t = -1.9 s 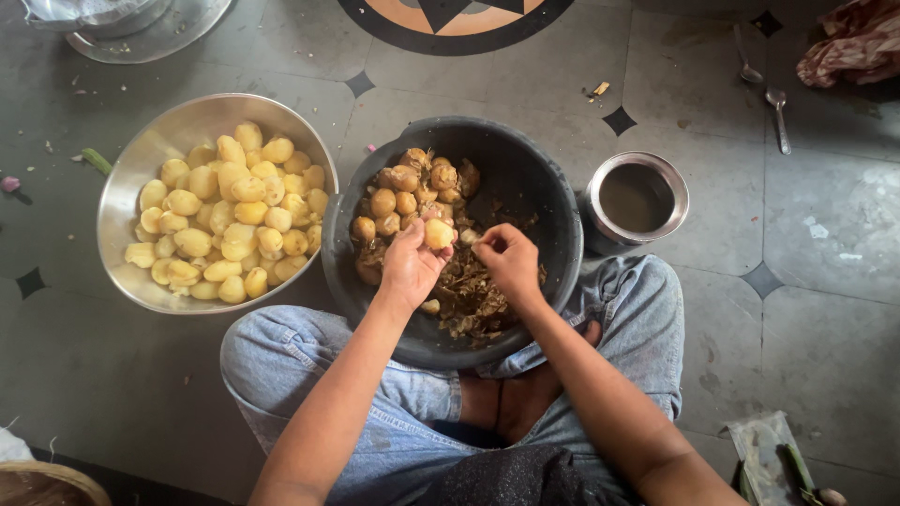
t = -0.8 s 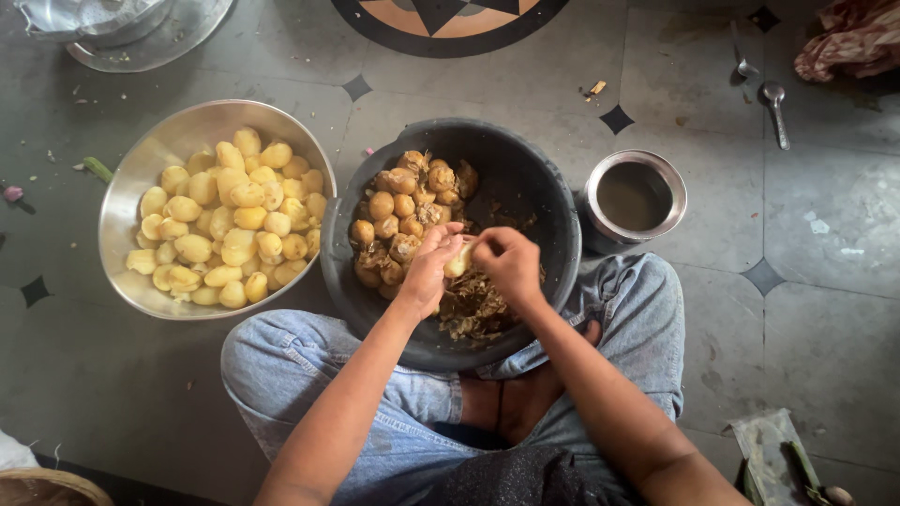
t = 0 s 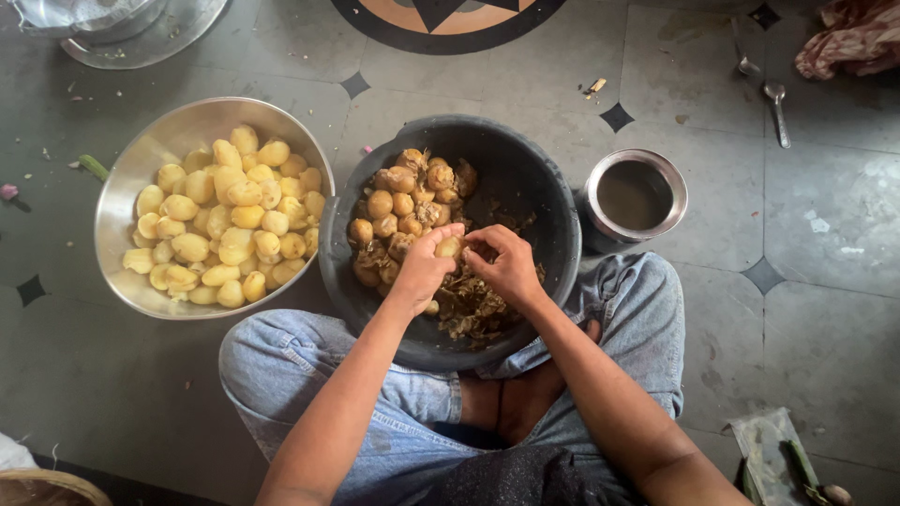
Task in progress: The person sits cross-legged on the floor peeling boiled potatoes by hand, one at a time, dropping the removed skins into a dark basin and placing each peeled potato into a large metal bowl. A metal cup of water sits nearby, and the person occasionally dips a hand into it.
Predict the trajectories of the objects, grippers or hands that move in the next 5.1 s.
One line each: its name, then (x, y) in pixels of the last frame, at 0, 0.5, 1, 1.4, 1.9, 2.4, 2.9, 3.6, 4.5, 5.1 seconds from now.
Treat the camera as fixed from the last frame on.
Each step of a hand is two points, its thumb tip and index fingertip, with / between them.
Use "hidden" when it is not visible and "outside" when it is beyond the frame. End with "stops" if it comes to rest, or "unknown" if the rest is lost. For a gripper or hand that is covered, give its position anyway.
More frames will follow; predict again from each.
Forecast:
pale yellow boiled potato: (449, 249) (453, 251) (457, 248) (445, 235) (451, 242) (456, 256) (446, 252) (246, 264) stops
left hand: (452, 267)/(462, 228) (450, 266)/(467, 228) (456, 268)/(467, 223) (445, 231)/(450, 218) (439, 227)/(459, 222) (452, 235)/(467, 242) (437, 220)/(447, 235) (426, 214)/(421, 204) (479, 180)/(478, 166) (455, 182)/(457, 176)
right hand: (466, 254)/(468, 236) (464, 259)/(469, 244) (490, 238)/(493, 236) (488, 241)/(486, 245) (463, 257)/(469, 233) (471, 258)/(471, 248) (487, 242)/(491, 231) (482, 249)/(481, 233) (480, 243)/(481, 236) (474, 243)/(475, 236)

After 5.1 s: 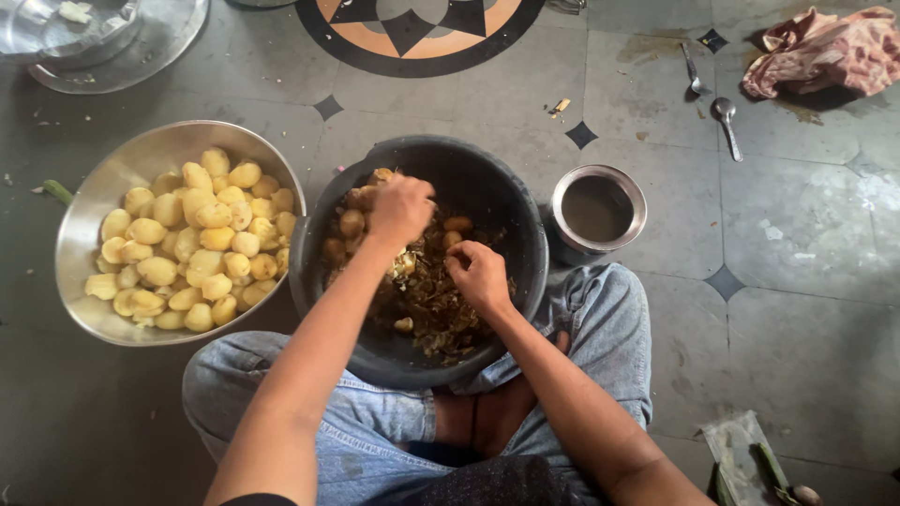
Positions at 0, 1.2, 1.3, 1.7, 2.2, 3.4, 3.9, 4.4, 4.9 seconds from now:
small boiled potato: hidden (412, 239) (409, 249) (424, 245) (439, 255) (427, 259) (433, 258) (441, 264) (437, 253)
left hand: (431, 199)/(432, 193) (396, 226)/(409, 215) (397, 243)/(405, 225) (422, 249)/(420, 227) (435, 255)/(438, 238) (416, 238)/(434, 234) (433, 248)/(438, 237) (439, 250)/(449, 232) (424, 239)/(435, 228)
right hand: (450, 259)/(452, 252) (449, 257)/(449, 249) (446, 260)/(445, 251) (443, 264)/(448, 240) (451, 260)/(462, 237) (448, 262)/(451, 249) (441, 273)/(440, 252) (451, 266)/(459, 242) (480, 250)/(477, 239)

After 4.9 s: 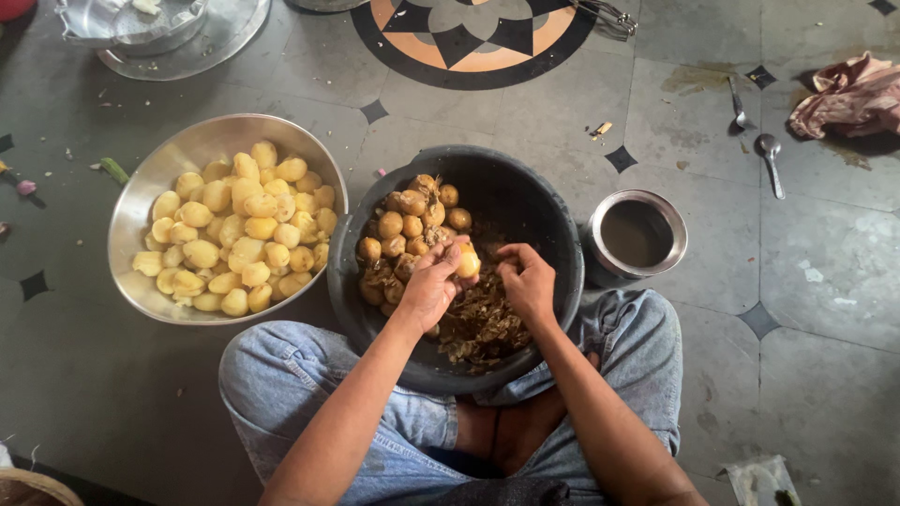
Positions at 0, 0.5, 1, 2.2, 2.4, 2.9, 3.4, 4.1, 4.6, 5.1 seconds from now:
small boiled potato: (465, 261) (469, 264) (465, 265) (468, 270) (471, 271) (457, 261) (470, 263) (481, 275) (483, 272) (456, 255)
left hand: (454, 247)/(465, 237) (471, 262)/(473, 246) (459, 254)/(471, 248) (467, 276)/(476, 258) (473, 271)/(481, 257) (446, 243)/(465, 238) (462, 255)/(472, 244) (473, 265)/(487, 259) (471, 266)/(484, 252) (453, 252)/(451, 241)
right hand: (507, 263)/(505, 252) (486, 269)/(499, 235) (483, 269)/(500, 231) (482, 276)/(485, 267) (491, 270)/(493, 266) (484, 273)/(480, 267) (475, 275)/(478, 264) (506, 258)/(499, 259) (509, 258)/(504, 260) (471, 274)/(483, 254)

